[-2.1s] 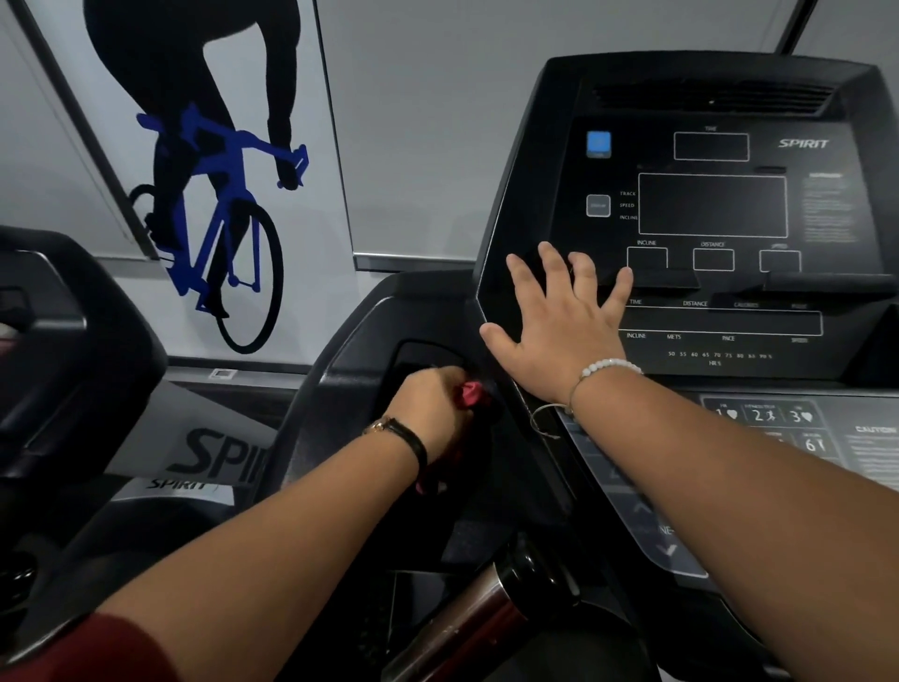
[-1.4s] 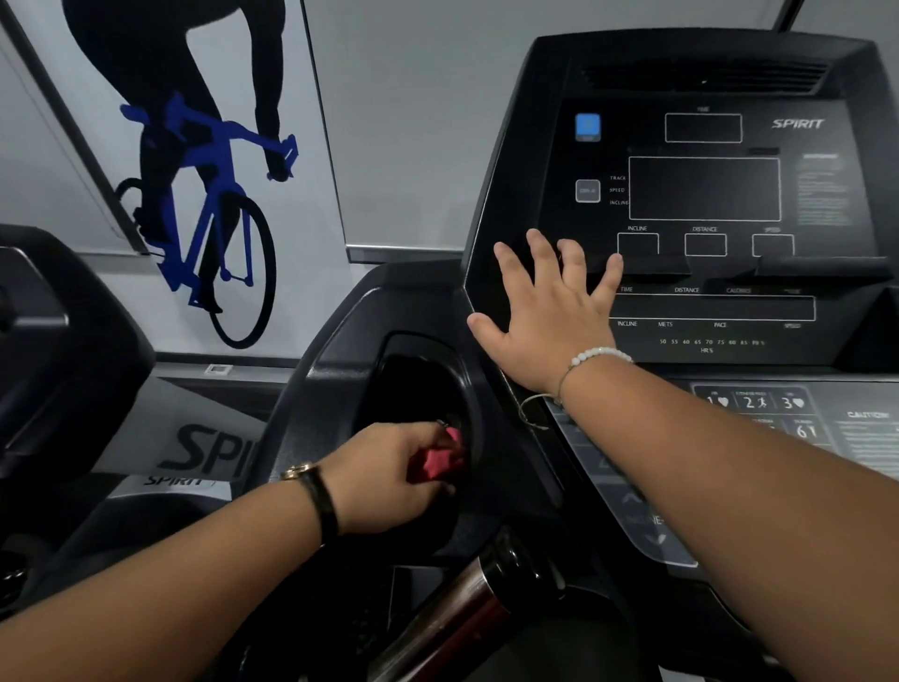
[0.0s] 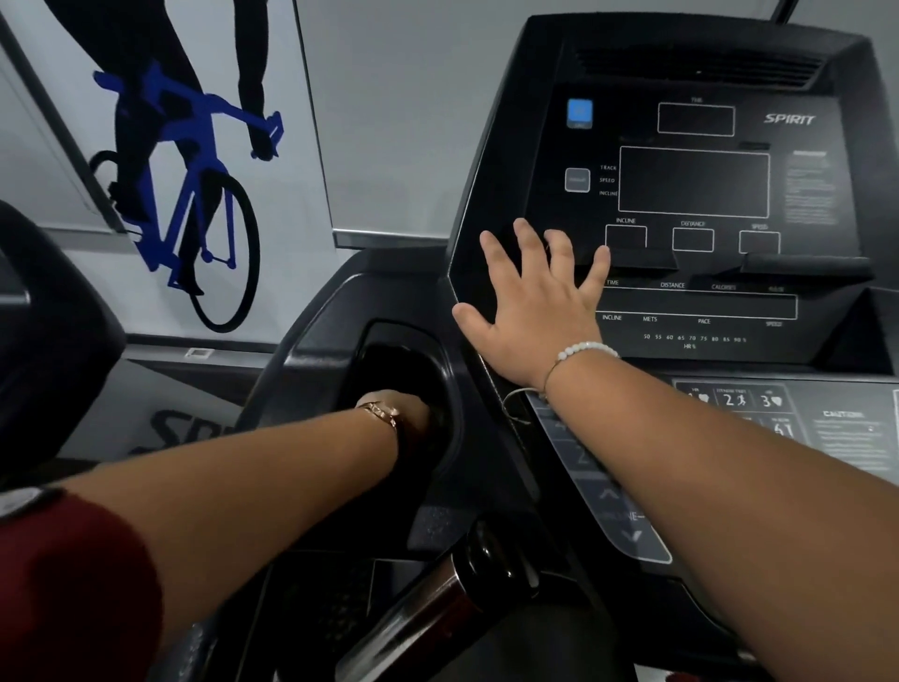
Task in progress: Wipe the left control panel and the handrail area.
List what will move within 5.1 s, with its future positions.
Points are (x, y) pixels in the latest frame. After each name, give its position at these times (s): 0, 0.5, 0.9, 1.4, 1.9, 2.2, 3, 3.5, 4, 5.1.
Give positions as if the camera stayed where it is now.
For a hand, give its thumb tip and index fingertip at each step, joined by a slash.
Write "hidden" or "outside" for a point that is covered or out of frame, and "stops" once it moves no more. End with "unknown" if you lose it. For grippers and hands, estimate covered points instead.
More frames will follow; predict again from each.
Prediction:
pink cleaning cloth: hidden (422, 394) (427, 401) (432, 410) (373, 395) (351, 394) (424, 378) (433, 425) hidden (363, 409)

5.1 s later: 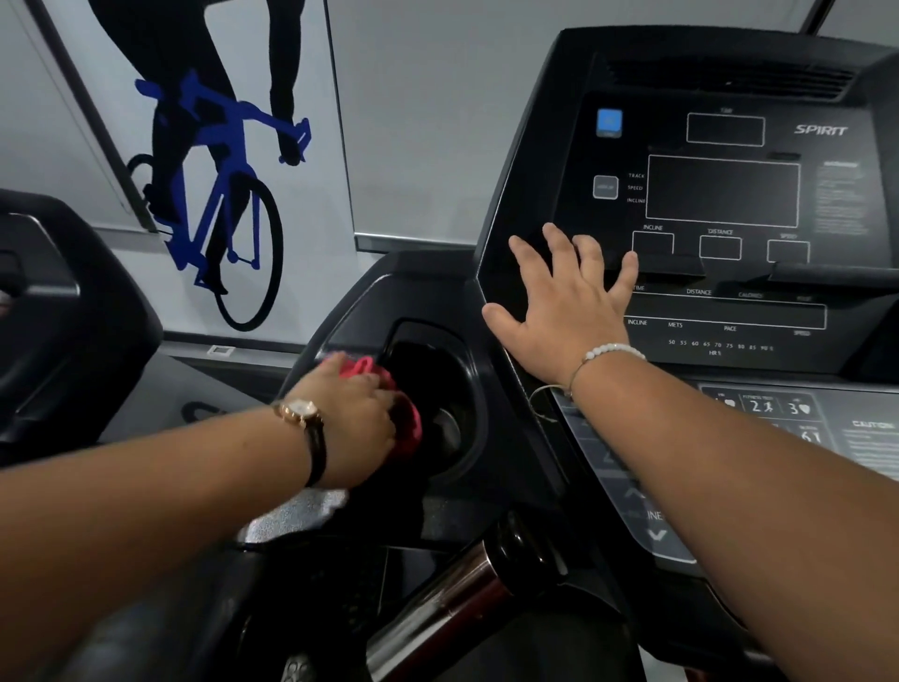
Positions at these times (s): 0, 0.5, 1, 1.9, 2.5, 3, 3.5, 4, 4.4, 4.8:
pink cleaning cloth: (391, 404) (360, 368) (388, 384) (366, 463) (368, 373) (378, 372) (329, 377) (311, 432) (364, 504) (397, 445)
left hand: (390, 445)/(387, 441) (388, 385)/(411, 371) (421, 401)/(430, 383) (408, 458)/(387, 468) (373, 391)/(375, 347) (377, 394)/(384, 350) (332, 396)/(329, 350) (317, 463)/(324, 400) (353, 549)/(382, 481) (415, 465)/(417, 423)
right hand: (489, 301)/(516, 234) (489, 301)/(516, 234) (490, 300)/(517, 233) (490, 301)/(517, 235) (491, 301)/(515, 234) (489, 302)/(516, 235) (490, 302)/(516, 238) (511, 316)/(503, 289) (543, 378)/(541, 329) (543, 377)/(543, 327)

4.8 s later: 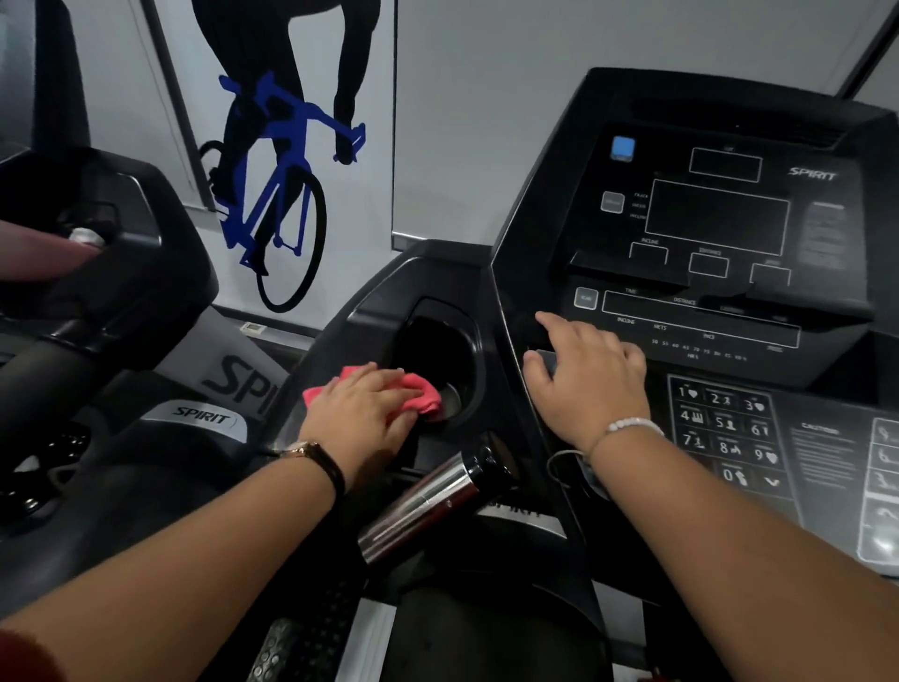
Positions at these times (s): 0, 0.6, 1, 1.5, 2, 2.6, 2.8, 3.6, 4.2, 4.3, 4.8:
pink cleaning cloth: (405, 394) (448, 408) (396, 396) (476, 412) (479, 443) (473, 469) (469, 481) (460, 519) (473, 474) (465, 479) (452, 493)
left hand: (417, 408)/(423, 382) (436, 412)/(444, 401) (394, 408)/(397, 397) (455, 406)/(483, 419) (512, 401)/(505, 392) (517, 515)/(519, 399) (507, 523)/(494, 472) (480, 515)/(476, 501) (499, 510)/(496, 426) (493, 522)/(502, 433) (487, 530)/(496, 455)
right hand: (533, 348)/(540, 310) (533, 351)/(541, 314) (547, 387)/(537, 363) (552, 405)/(547, 368) stops

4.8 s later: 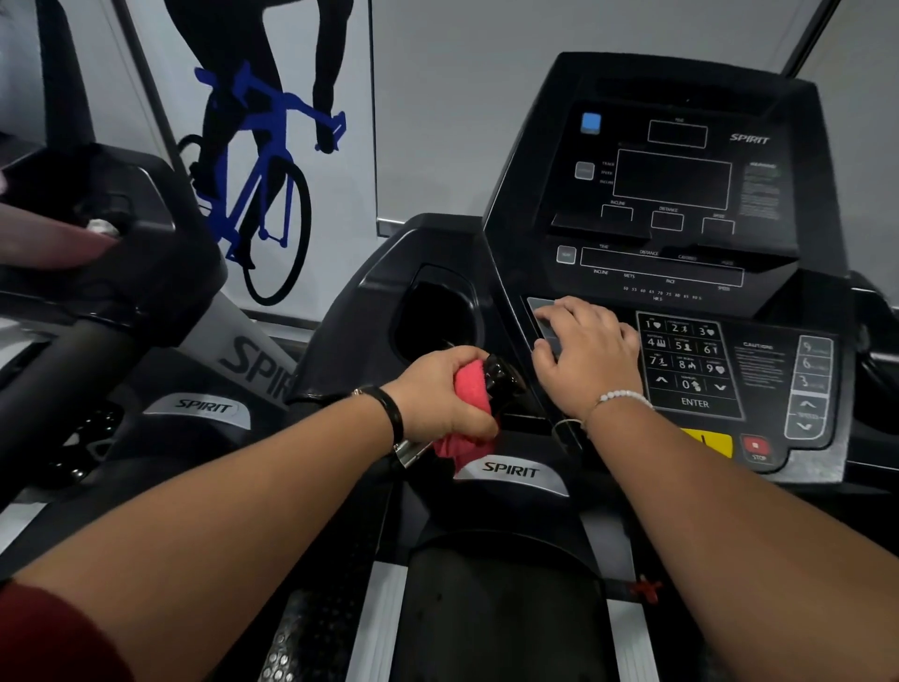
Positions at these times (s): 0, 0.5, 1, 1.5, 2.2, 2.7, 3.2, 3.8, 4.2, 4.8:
pink cleaning cloth: (468, 409) (476, 406) (443, 440) (436, 433) (409, 455) (416, 441) (405, 451) (380, 466) (388, 445) (369, 450)
left hand: (499, 434)/(501, 378) (494, 424)/(474, 337) (481, 414)/(471, 396) (487, 456)/(457, 411) (445, 473)/(451, 419) (453, 479)/(423, 393) (431, 498)/(426, 440) (382, 485)/(390, 451) (366, 461)/(389, 426) (353, 446)/(359, 430)

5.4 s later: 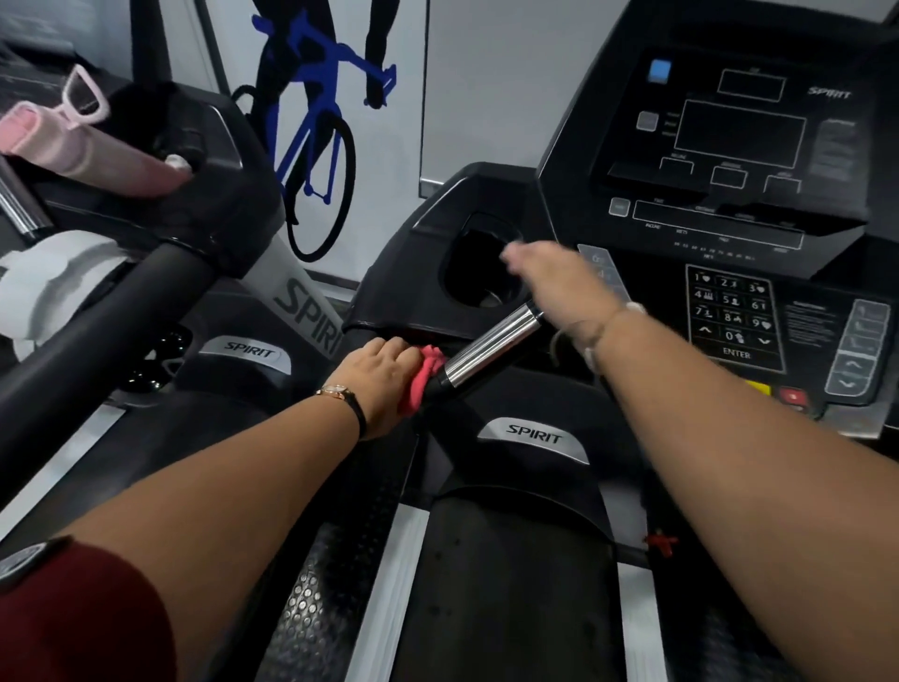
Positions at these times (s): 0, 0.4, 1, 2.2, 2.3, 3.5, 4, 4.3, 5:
pink cleaning cloth: (424, 375) (425, 375) (382, 414) (406, 356) (411, 362) (416, 313) (412, 320) (381, 317) (395, 372)
left hand: (414, 392)/(420, 353) (418, 386)/(431, 351) (377, 415)/(394, 418) (397, 363)/(411, 336) (404, 370)/(423, 342) (414, 343)/(431, 320) (414, 365)/(434, 329) (380, 344)/(360, 293) (390, 395)/(412, 389)
right hand: (512, 246)/(500, 274) (512, 288)/(527, 303) (508, 286)/(532, 305) (510, 287)/(521, 304) (511, 288)/(521, 304) (495, 281)/(513, 312) stops

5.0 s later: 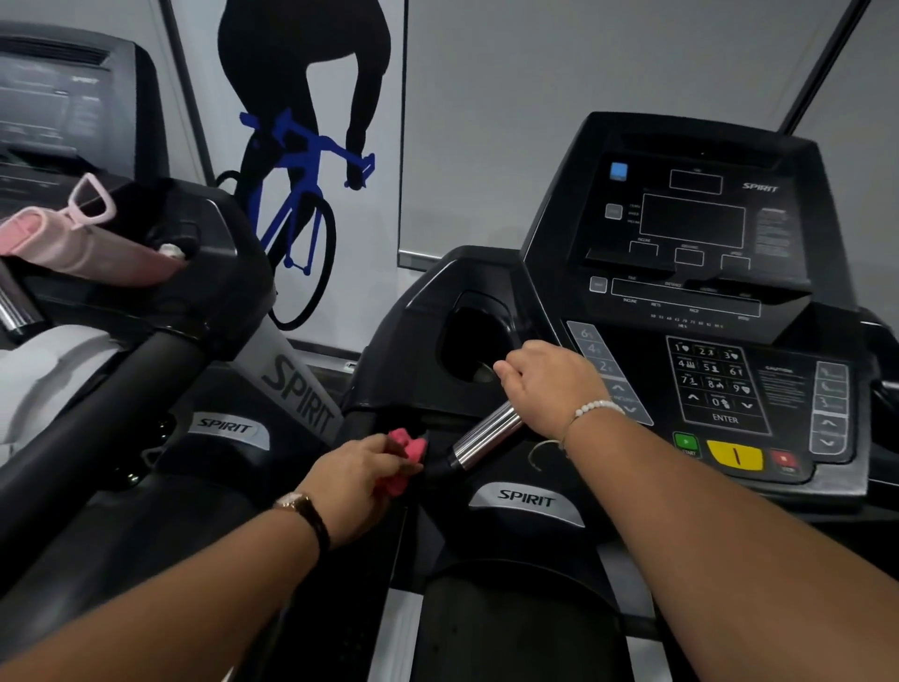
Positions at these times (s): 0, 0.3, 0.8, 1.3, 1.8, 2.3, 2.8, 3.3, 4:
pink cleaning cloth: (402, 456) (407, 444) (380, 416) (321, 440) (352, 434) (373, 429) (370, 423) (373, 433) (362, 456)
left hand: (397, 481)/(419, 472) (410, 486)/(413, 464) (362, 424)/(385, 390) (319, 443)/(333, 429) (344, 449)/(357, 419) (397, 461)/(413, 413) (324, 404)/(335, 400) (333, 453)/(322, 438) (334, 463)/(324, 439)
right hand: (499, 356)/(516, 384) (500, 361)/(509, 382) (500, 365)/(507, 382) (495, 372)/(504, 387) (495, 374)/(503, 387) (510, 363)/(510, 373) (333, 450)/(369, 422) (354, 439)/(395, 404) (375, 457)/(372, 421)

